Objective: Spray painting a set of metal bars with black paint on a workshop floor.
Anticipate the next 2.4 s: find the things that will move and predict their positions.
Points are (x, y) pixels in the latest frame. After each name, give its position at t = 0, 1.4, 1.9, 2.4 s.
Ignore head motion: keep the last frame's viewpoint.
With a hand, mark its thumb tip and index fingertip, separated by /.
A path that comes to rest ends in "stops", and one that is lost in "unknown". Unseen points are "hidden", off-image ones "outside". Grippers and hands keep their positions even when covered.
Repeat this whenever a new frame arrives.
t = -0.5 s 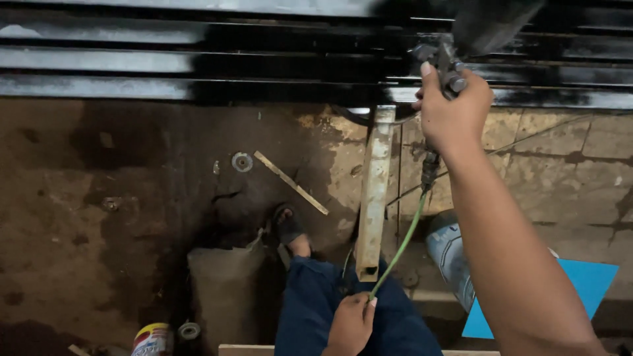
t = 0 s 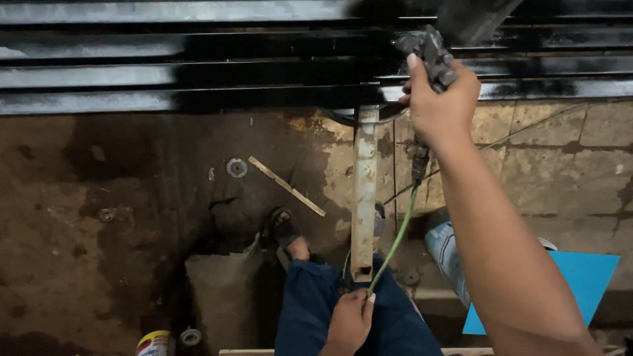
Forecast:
paint spray gun: (435, 58) (268, 43) (224, 40) (224, 36)
green air hose: (397, 243) (346, 226) (335, 226) (330, 224)
left hand: (373, 293)/(371, 301) (337, 281)/(333, 298) (331, 279)/(333, 282) (330, 279)/(332, 284)
right hand: (412, 56)/(415, 68) (244, 49)/(256, 65) (202, 48)/(215, 64) (202, 42)/(214, 62)

